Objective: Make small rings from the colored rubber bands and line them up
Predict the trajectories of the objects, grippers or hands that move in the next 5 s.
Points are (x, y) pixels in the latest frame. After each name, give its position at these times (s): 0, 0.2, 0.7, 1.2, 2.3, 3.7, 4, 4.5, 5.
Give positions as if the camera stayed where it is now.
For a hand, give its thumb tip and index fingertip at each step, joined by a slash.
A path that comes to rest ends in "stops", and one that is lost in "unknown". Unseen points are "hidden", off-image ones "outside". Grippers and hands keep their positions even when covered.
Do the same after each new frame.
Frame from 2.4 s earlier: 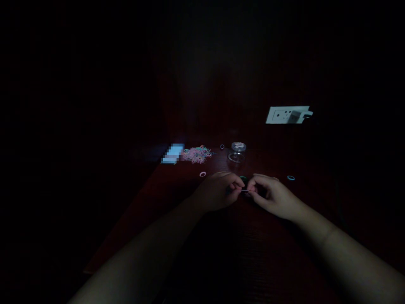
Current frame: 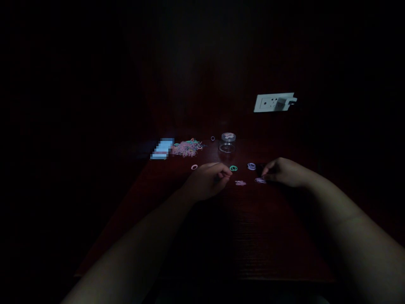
pink rubber band: hidden hidden hidden hidden hidden hidden (187, 157) (232, 174) (234, 175)
left hand: (225, 179)/(231, 177) (226, 178)/(231, 177) (225, 178)/(230, 176) (225, 178)/(230, 176) (183, 160)/(185, 155) (196, 163)/(193, 157) (189, 157)/(190, 157) (224, 172)/(225, 172) (228, 177)/(228, 176)
right hand: (264, 179)/(263, 180) (264, 179)/(263, 180) (266, 182)/(258, 177) (263, 182)/(260, 182) (255, 168)/(257, 173) (248, 171)/(253, 177) (248, 170)/(253, 176) (237, 180)/(234, 177) (236, 179)/(236, 181)

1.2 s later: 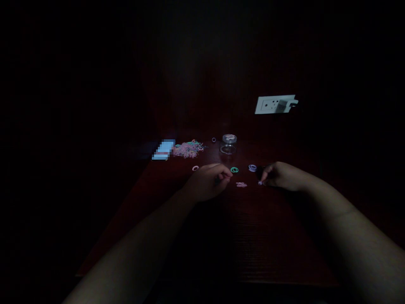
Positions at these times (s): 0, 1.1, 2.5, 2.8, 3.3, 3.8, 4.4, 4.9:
pink rubber band: hidden hidden hidden (188, 159) (233, 176) (235, 177) stops
left hand: (226, 180)/(231, 178) (184, 161)/(187, 156) (197, 164)/(194, 158) (191, 159)/(191, 158) (225, 174)/(226, 173) (229, 179)/(229, 177) (231, 181)/(230, 179) (232, 183)/(230, 180)
right hand: (264, 184)/(261, 184) (256, 170)/(258, 175) (249, 173)/(254, 178) (249, 172)/(254, 178) (238, 182)/(235, 179) stops

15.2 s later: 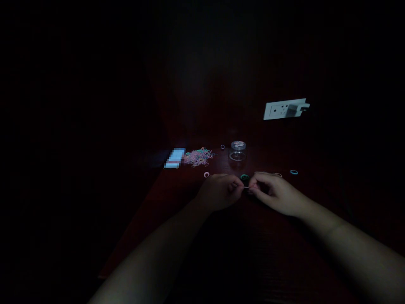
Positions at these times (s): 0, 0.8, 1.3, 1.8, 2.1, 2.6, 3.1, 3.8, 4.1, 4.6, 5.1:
pink rubber band: (246, 187) (253, 190) (252, 191) (252, 195) stops
pale pink rubber band: hidden hidden hidden hidden hidden hidden hidden hidden hidden (210, 163) (247, 184)
left hand: (241, 188)/(241, 189) (237, 185)/(238, 187) (238, 185)/(238, 187) (237, 185)/(237, 187) (237, 185)/(237, 187) (220, 171)/(221, 174) (194, 168)/(195, 164) (206, 170)/(208, 166) (204, 168)/(206, 164) (209, 165)/(211, 164) (241, 188)/(245, 187)
right hand: (251, 190)/(253, 193) (257, 188)/(257, 191) (257, 189)/(256, 192) (259, 190)/(257, 194) (255, 193)/(252, 192) (254, 194)/(252, 196) (252, 193)/(253, 195) (251, 187)/(256, 193) (252, 186)/(256, 192) (252, 186)/(256, 192) (250, 185)/(246, 181)

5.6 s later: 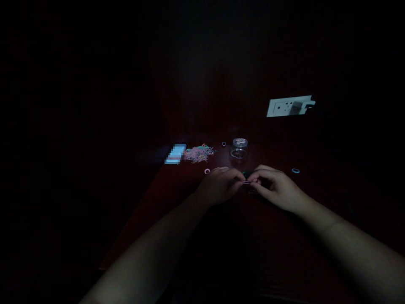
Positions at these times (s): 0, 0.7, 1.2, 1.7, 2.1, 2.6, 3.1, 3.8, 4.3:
pale pink rubber band: (247, 182) (257, 176) (259, 187) (258, 187) (258, 185) (259, 187) (258, 187) (249, 189) (248, 191)
dark brownish rubber band: hidden hidden hidden hidden hidden (204, 195) (219, 193) (243, 190) (244, 190)
left hand: (241, 183)/(244, 183) (209, 172)/(211, 172) (209, 170)/(211, 171) (215, 169)/(216, 169) (215, 168)/(213, 172) (205, 199)/(202, 196) (205, 186)/(203, 190) (243, 194)/(243, 192) (240, 191)/(240, 191)
right hand: (251, 184)/(248, 185) (262, 177)/(262, 179) (262, 186)/(261, 189) (262, 186)/(262, 188) (263, 186)/(263, 187) (262, 185)/(262, 187) (261, 185)/(262, 188) (250, 189)/(251, 192) (252, 191)/(253, 192)

